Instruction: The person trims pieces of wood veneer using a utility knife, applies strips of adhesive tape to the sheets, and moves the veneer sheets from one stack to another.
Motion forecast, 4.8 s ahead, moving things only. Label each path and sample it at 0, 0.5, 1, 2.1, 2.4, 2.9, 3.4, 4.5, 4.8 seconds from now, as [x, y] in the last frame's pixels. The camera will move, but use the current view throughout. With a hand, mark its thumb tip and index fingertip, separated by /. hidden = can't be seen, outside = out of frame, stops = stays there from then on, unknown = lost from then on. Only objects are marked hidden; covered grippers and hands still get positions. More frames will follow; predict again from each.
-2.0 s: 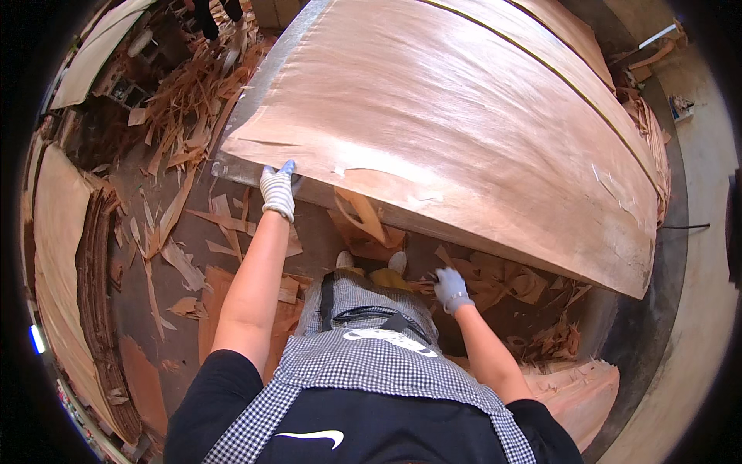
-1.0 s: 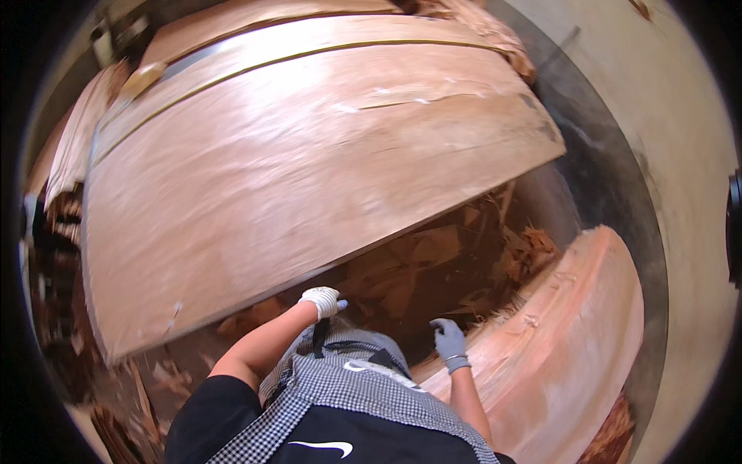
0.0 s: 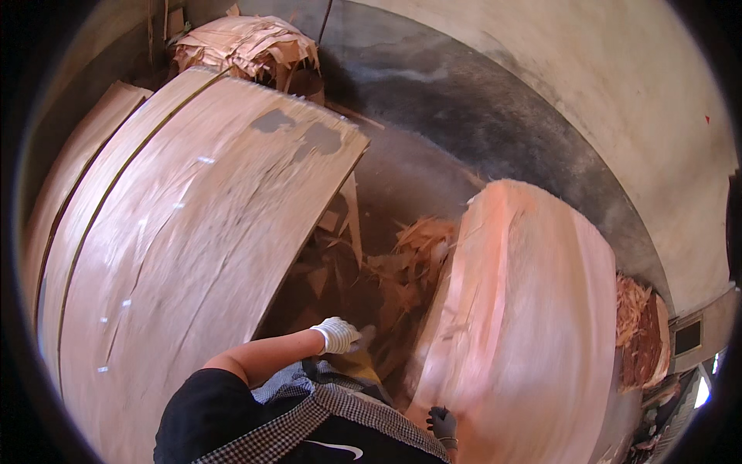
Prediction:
black utility knife: [412, 316] [458, 202] hidden hidden hidden [323, 53] hidden [275, 26] [300, 24]
wood veneer patch sheet: hidden hidden hidden hidden [274, 41] [274, 41] [274, 41] [272, 25] [284, 28]
left hand: [356, 349]/[357, 339] [387, 221]/[383, 218] [364, 114]/[361, 115] [314, 69]/[310, 70] [297, 61]/[294, 63] [273, 57]/[270, 61] [258, 61]/[253, 63] [248, 36]/[247, 40] [232, 31]/[236, 35]
right hand: [433, 408]/[431, 408] [457, 203]/[454, 202] [472, 184]/[471, 186] [368, 70]/[366, 72] [344, 61]/[342, 63] [324, 52]/[321, 54] [310, 51]/[308, 53] [271, 26]/[271, 28] [295, 25]/[296, 27]

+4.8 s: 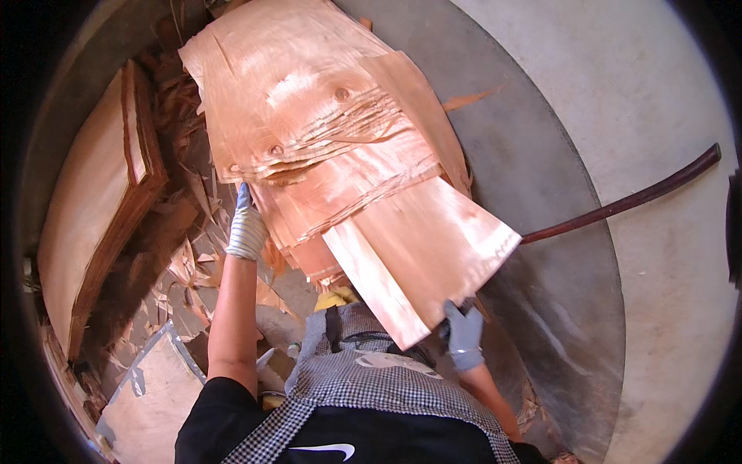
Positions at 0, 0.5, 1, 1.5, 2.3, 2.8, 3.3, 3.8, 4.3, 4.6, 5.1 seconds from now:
black utility knife: [457, 317] [551, 374] [581, 382] [510, 430] outside outside outside outside outside outside outside
wood veneer patch sheet: [415, 253] [460, 274] [470, 322] [316, 392] outside outside outside outside outside outside outside
left hand: [246, 181]/[265, 176] [346, 240]/[361, 242] [430, 344]/[424, 332] outside outside outside outside outside outside outside outside
right hand: [444, 298]/[445, 304] [546, 364]/[547, 359] [576, 379]/[578, 377] [526, 346]/[527, 338] outside outside outside outside outside outside outside

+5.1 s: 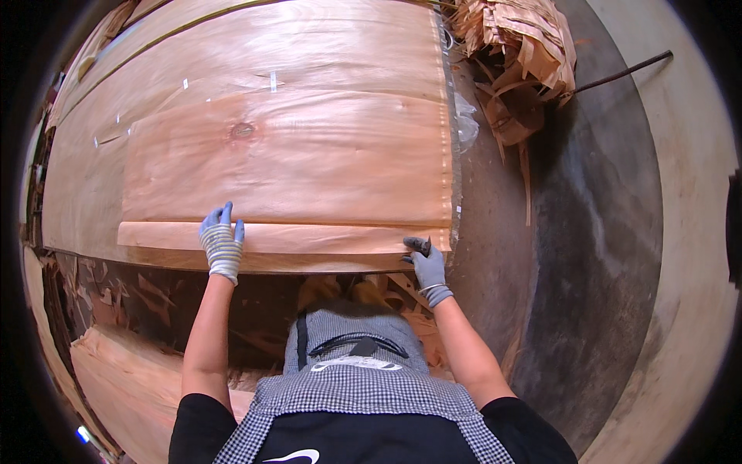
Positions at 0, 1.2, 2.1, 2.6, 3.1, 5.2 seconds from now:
black utility knife: [422, 248] [463, 244] [154, 189] [313, 248] [459, 249] [428, 117]
wood veneer patch sheet: [284, 174] [282, 195] [292, 186] stops
left hand: [246, 227]/[232, 204] [285, 229]/[262, 196] [149, 200]/[138, 189] [144, 193]/[131, 184] [292, 211]/[280, 188] [237, 156]/[230, 136]
right hand: [414, 253]/[408, 239] [440, 235]/[439, 236] [161, 193]/[168, 185] [320, 249]/[319, 245] [470, 253]/[467, 250] [434, 118]/[438, 113]

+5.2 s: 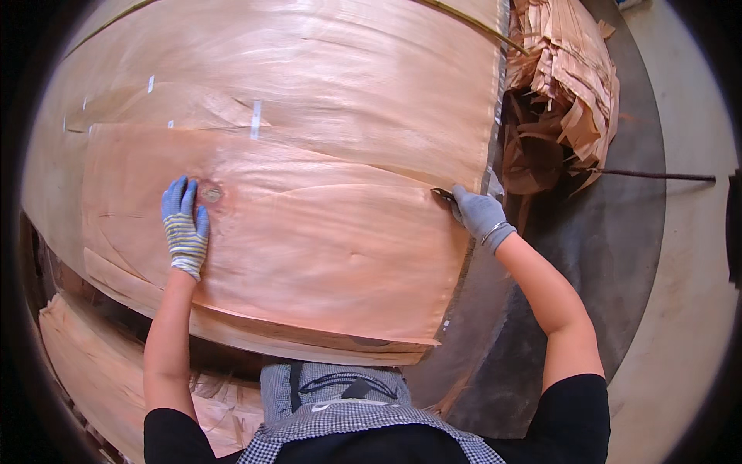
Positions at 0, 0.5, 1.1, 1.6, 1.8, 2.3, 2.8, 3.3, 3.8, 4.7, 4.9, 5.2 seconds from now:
black utility knife: [445, 197] [451, 196] [379, 219] [338, 164] [398, 176] [506, 222] [378, 242] [396, 234] [397, 226] [318, 259] [383, 277] [383, 277]
wide veneer offcut with knot: hidden hidden hidden hidden hidden hidden [157, 186] [148, 177] [116, 230] outside outside outside
left hand: [200, 206]/[193, 179] [224, 185]/[214, 162] [299, 173]/[302, 146] [337, 175]/[300, 138] [337, 174]/[299, 137] [335, 173]/[299, 133] [315, 148]/[284, 120] [185, 139]/[191, 125] [81, 212]/[79, 202] outside outside [312, 439]/[290, 445]
right hand: [452, 201]/[459, 196] [447, 206]/[451, 199] [385, 225]/[389, 222] [354, 167]/[358, 159] [401, 180]/[406, 173] [504, 236]/[504, 232] [370, 260]/[377, 256] [379, 255]/[386, 252] [378, 248]/[385, 244] [321, 371]/[303, 343] outside outside

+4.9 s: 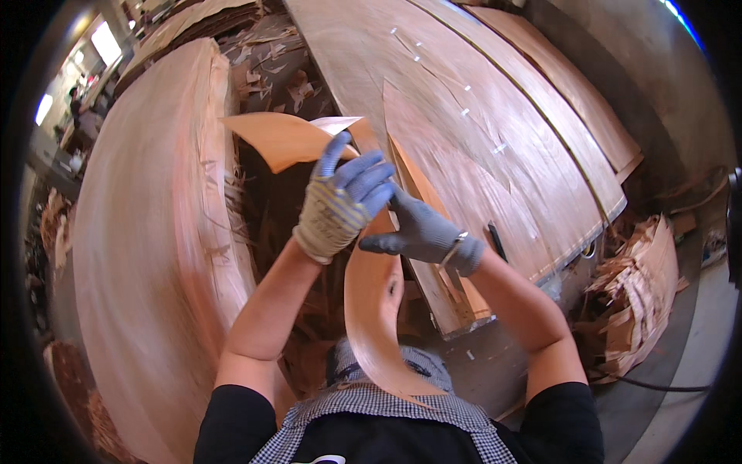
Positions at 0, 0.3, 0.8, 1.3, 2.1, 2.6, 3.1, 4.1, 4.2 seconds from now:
wide veneer offcut with knot: [371, 267] [394, 192] [615, 323] [598, 397] [649, 279] [657, 311] [646, 326] hidden hidden
narrow tapered veneer offcut: hidden hidden [489, 230] [543, 272] [575, 229] [557, 241] [568, 117] [563, 184] [570, 172]
left hand: [367, 190]/[380, 175] [347, 271]/[328, 253] [502, 204]/[492, 191] [624, 278]/[626, 270] [596, 233]/[592, 234] [596, 238]/[587, 232] [609, 140]/[594, 126] [539, 341]/[532, 338] [538, 331]/[532, 328]
right hand: [381, 242]/[386, 180] [466, 284]/[467, 264] [611, 392]/[613, 388] [610, 407]/[609, 404] [667, 294]/[665, 292] [662, 321]/[658, 321] [655, 341]/[657, 345] [594, 217]/[596, 214] [605, 198]/[609, 188]

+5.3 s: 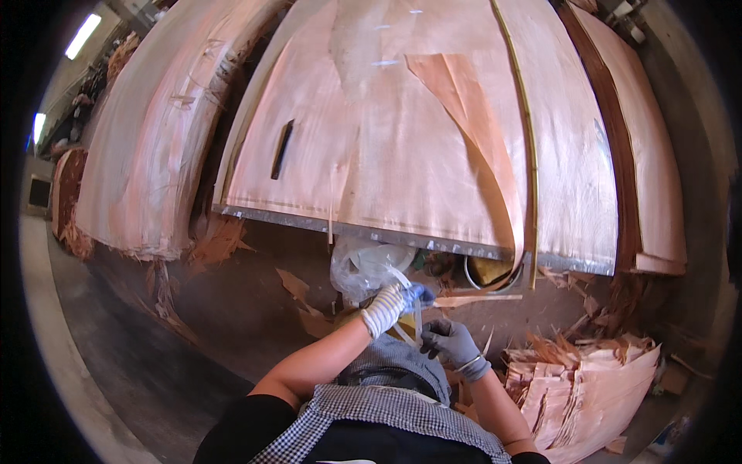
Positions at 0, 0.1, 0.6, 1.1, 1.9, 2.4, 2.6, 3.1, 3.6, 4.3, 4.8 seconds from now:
white adhesive tape strip: [412, 313] [417, 320] [449, 301] [488, 274] [499, 323] [438, 232] [409, 198] [421, 169] [422, 172] [428, 214] [440, 254]
left hand: [423, 292]/[430, 294] [431, 290]/[437, 293] [439, 308]/[445, 294] [472, 277]/[484, 263] [485, 336]/[504, 310] [418, 246]/[428, 264] [383, 227]/[384, 244] [339, 131]/[338, 108] [360, 131]/[370, 118] [354, 188]/[360, 170] [358, 234]/[361, 216]
right hand: [423, 332]/[420, 331] [426, 334]/[422, 333] [465, 301]/[460, 302] [502, 284]/[506, 285] [508, 322]/[502, 321] [452, 215]/[450, 204] [440, 165]/[429, 165] [390, 110]/[392, 118] [387, 122]/[398, 129] [385, 164]/[393, 166] [392, 198]/[398, 202]

